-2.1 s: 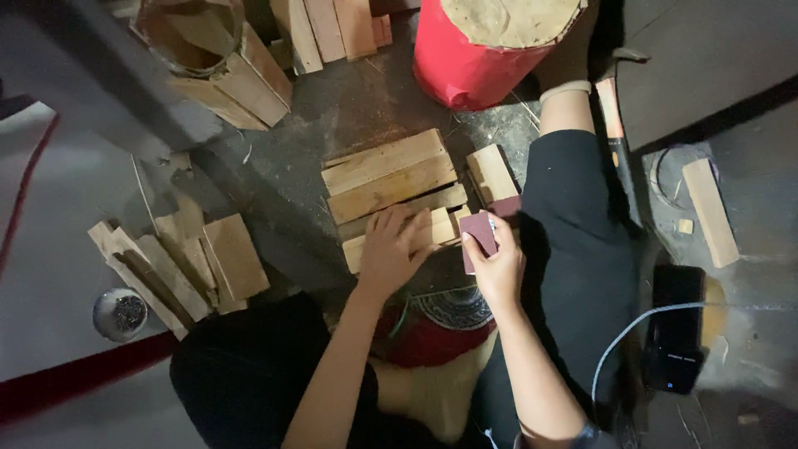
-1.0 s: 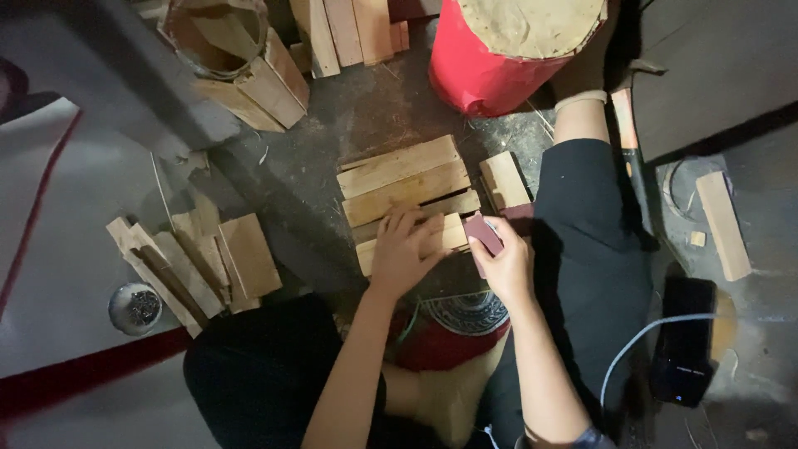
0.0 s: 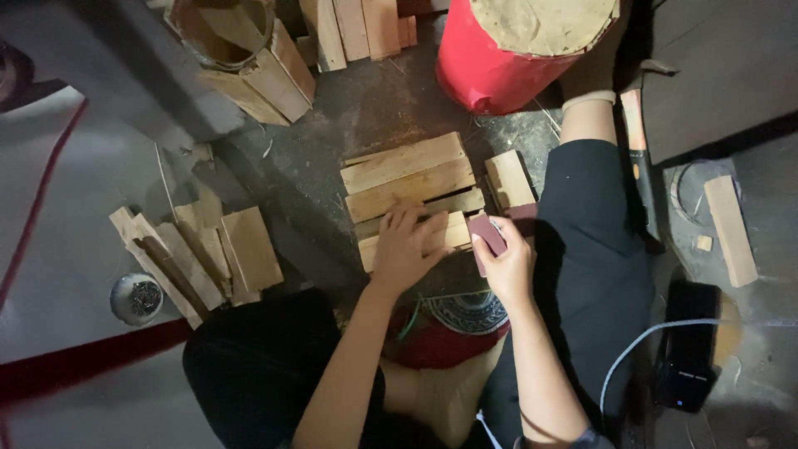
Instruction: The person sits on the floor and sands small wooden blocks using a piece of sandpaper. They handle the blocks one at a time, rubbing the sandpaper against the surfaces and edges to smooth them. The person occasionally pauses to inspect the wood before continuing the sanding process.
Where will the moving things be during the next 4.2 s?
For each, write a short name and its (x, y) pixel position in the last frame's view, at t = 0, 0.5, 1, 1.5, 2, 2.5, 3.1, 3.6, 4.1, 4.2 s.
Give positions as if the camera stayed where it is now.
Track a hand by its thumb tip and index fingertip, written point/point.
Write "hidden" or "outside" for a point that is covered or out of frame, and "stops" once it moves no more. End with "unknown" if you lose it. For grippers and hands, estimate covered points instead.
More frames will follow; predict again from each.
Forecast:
maroon sandpaper piece: (486, 237) (483, 229) (495, 240) (484, 230) (486, 237) (483, 227) (485, 231) (535, 244) stops
small pale wooden block: (443, 233) (443, 234) (444, 233) (444, 233) (445, 233) (444, 233) (444, 233) (441, 231) (431, 284) (430, 284)
left hand: (449, 249)/(445, 217) (448, 251)/(442, 222) (448, 250)/(438, 223) (449, 250)/(442, 218) (450, 249)/(442, 222) (450, 248)/(441, 220) (451, 250)/(438, 223) (452, 249)/(438, 217) (447, 300)/(409, 262) (448, 302)/(407, 264)
right hand: (473, 238)/(485, 220) (473, 226)/(485, 209) (482, 239)/(496, 222) (472, 228)/(484, 211) (476, 238)/(487, 221) (471, 224)/(485, 207) (473, 230)/(485, 214) (523, 238)/(538, 227) (514, 237)/(532, 231) (515, 236)/(532, 228)

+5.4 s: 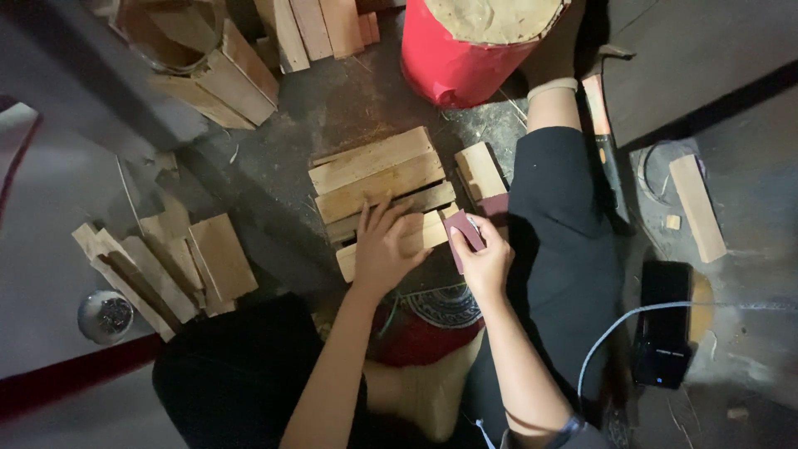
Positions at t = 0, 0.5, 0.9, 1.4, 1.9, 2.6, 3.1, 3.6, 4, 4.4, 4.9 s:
maroon sandpaper piece: (464, 234) (458, 220) (453, 227) (451, 232) (506, 244) (491, 260) (467, 243) (439, 250) (428, 276) (437, 279) (434, 278)
small pale wooden block: (421, 233) (421, 232) (418, 233) (416, 234) (403, 223) (403, 237) (395, 255) (398, 264) (388, 265) (399, 266) (396, 266)
left hand: (431, 249)/(420, 216) (431, 249)/(418, 215) (431, 249)/(418, 215) (431, 250)/(419, 216) (419, 238)/(416, 230) (410, 258)/(373, 225) (401, 257)/(371, 227) (385, 248)/(380, 241) (388, 237)/(371, 243) (393, 248)/(391, 243) (414, 264)/(392, 243)
right hand: (451, 230)/(464, 215) (449, 219)/(458, 204) (445, 223)/(445, 212) (443, 225)/(440, 216) (511, 234)/(524, 218) (481, 250)/(510, 235) (475, 253)/(480, 219) (447, 266)/(449, 232) (415, 294)/(440, 254) (425, 281)/(456, 251) (420, 283)/(440, 259)

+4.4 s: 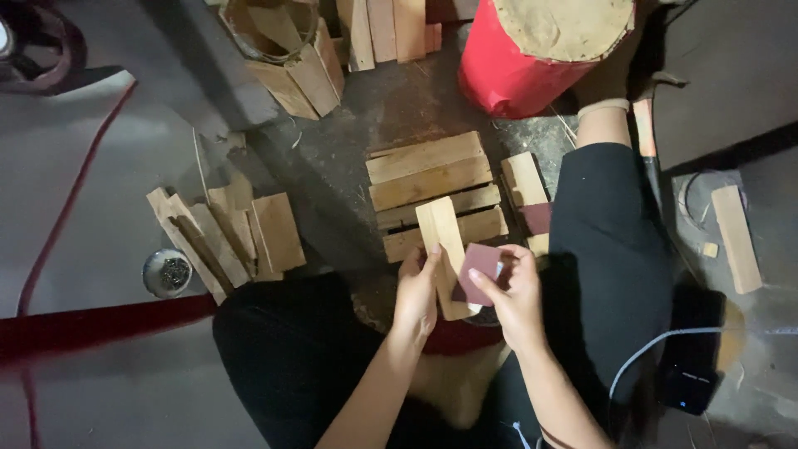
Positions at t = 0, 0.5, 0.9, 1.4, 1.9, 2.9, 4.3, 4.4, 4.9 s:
maroon sandpaper piece: (478, 273) (476, 272) (478, 249) (461, 243) (469, 250) (480, 256) (478, 269) (480, 270) (493, 248)
small pale wooden block: (445, 256) (444, 255) (447, 261) (430, 258) (431, 255) (457, 260) (420, 262) (428, 269) (460, 279)
left hand: (443, 238)/(438, 235) (462, 254)/(440, 234) (461, 260)/(439, 232) (452, 253)/(428, 233) (456, 262)/(430, 233) (454, 280)/(457, 272) (393, 263)/(318, 242) (437, 289)/(401, 230) (454, 311)/(435, 296)
right hand: (466, 273)/(498, 249) (462, 275)/(483, 255) (470, 251)/(498, 222) (468, 258)/(504, 240) (445, 274)/(474, 251) (475, 267)/(477, 230) (473, 265)/(467, 236) (473, 268)/(464, 240) (508, 257)/(500, 237)

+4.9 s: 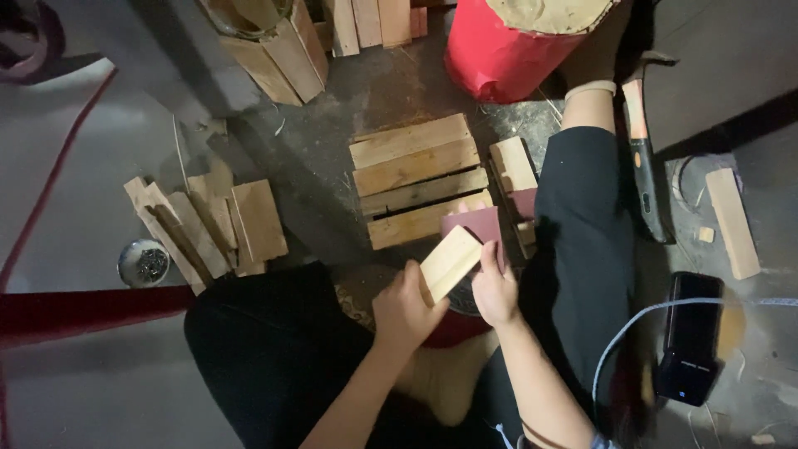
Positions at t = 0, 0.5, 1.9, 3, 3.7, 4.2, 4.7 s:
maroon sandpaper piece: (479, 232) (484, 240) (514, 230) (500, 241) (483, 259) (492, 246) (499, 240)
small pale wooden block: (446, 266) (443, 258) (464, 270) (453, 265) (443, 261) (448, 264) (454, 265)
left hand: (441, 300)/(421, 284) (438, 291)/(418, 278) (458, 310)/(436, 291) (447, 305)/(423, 284) (442, 298)/(416, 282) (443, 303)/(421, 287) (448, 305)/(425, 287)
right hand: (495, 241)/(486, 221) (498, 253)/(493, 232) (517, 242)/(521, 209) (496, 250)/(502, 215) (481, 268)/(478, 237) (493, 257)/(495, 234) (504, 242)/(508, 221)

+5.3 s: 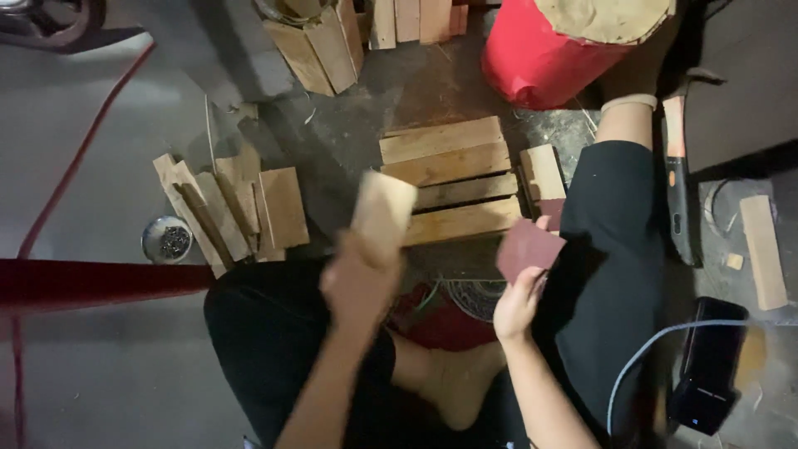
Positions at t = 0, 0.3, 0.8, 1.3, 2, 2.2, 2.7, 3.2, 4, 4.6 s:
maroon sandpaper piece: (529, 251) (531, 249) (528, 247) (532, 243) (587, 239) (548, 240) (544, 227) (543, 219) (562, 229) (543, 233)
small pale wooden block: (380, 221) (169, 178) (210, 211) (215, 204) (220, 211) (222, 213) (226, 220) stops
wide tan wooden plank: (545, 181) (545, 181) (545, 181) (545, 181) (545, 181) (545, 181) (552, 187) (540, 186) (575, 143) (246, 189)
long pale wooden plank: hidden hidden hidden hidden hidden hidden hidden hidden (552, 187) (269, 242)
left hand: (395, 254)/(362, 247) (206, 201)/(158, 213) (236, 223)/(187, 234) (238, 169)/(225, 166) (222, 164)/(204, 147) (247, 129)/(242, 108) (555, 159)/(553, 156) (537, 152)/(527, 150) (562, 127)/(574, 98) (233, 149)/(215, 129)
right hand: (514, 280)/(535, 259) (540, 250)/(545, 227) (538, 240)/(537, 222) (542, 241)/(536, 222) (606, 242)/(605, 235) (563, 234)/(570, 235) (540, 215)/(565, 215) (544, 215)/(557, 222) (563, 228)/(566, 211) (553, 223)/(570, 214)

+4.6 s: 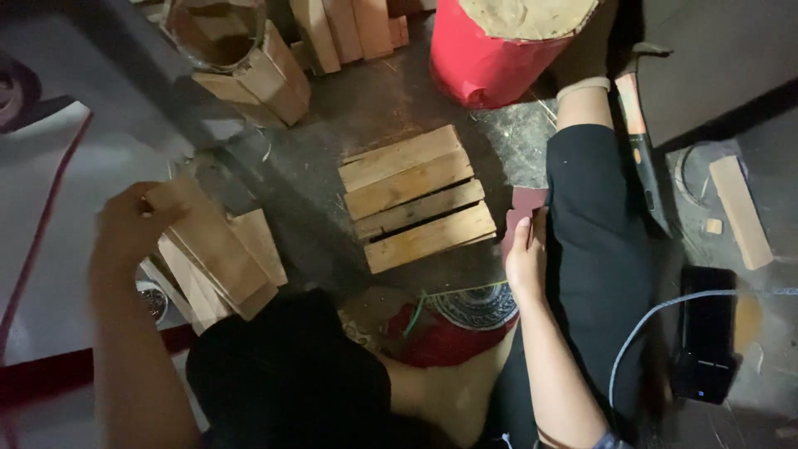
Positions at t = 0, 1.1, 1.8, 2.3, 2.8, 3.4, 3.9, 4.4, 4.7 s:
maroon sandpaper piece: (519, 232) (469, 258) (458, 268) (471, 238) (480, 241) (497, 238) (489, 240) (477, 258) (479, 261)
wide tan wooden plank: (209, 242) (415, 265) (386, 245) (444, 251) (450, 254) (465, 268) (458, 265) stops
long pale wooden plank: (244, 289) (219, 251) stops
left hand: (187, 207)/(166, 188) (375, 218)/(362, 213) (392, 257)/(388, 244) (426, 279)/(432, 255) (432, 287)/(441, 268) (449, 301)/(455, 274) (446, 299)/(451, 274) (439, 294)/(444, 263) (444, 298)/(447, 267)
right hand: (526, 221)/(542, 208) (484, 271)/(464, 273) (466, 264)/(460, 251) (461, 237)/(468, 208) (471, 263)/(474, 232) (490, 253)/(501, 215) (483, 258)/(499, 215) (468, 276)/(478, 240) (470, 279)/(480, 246)

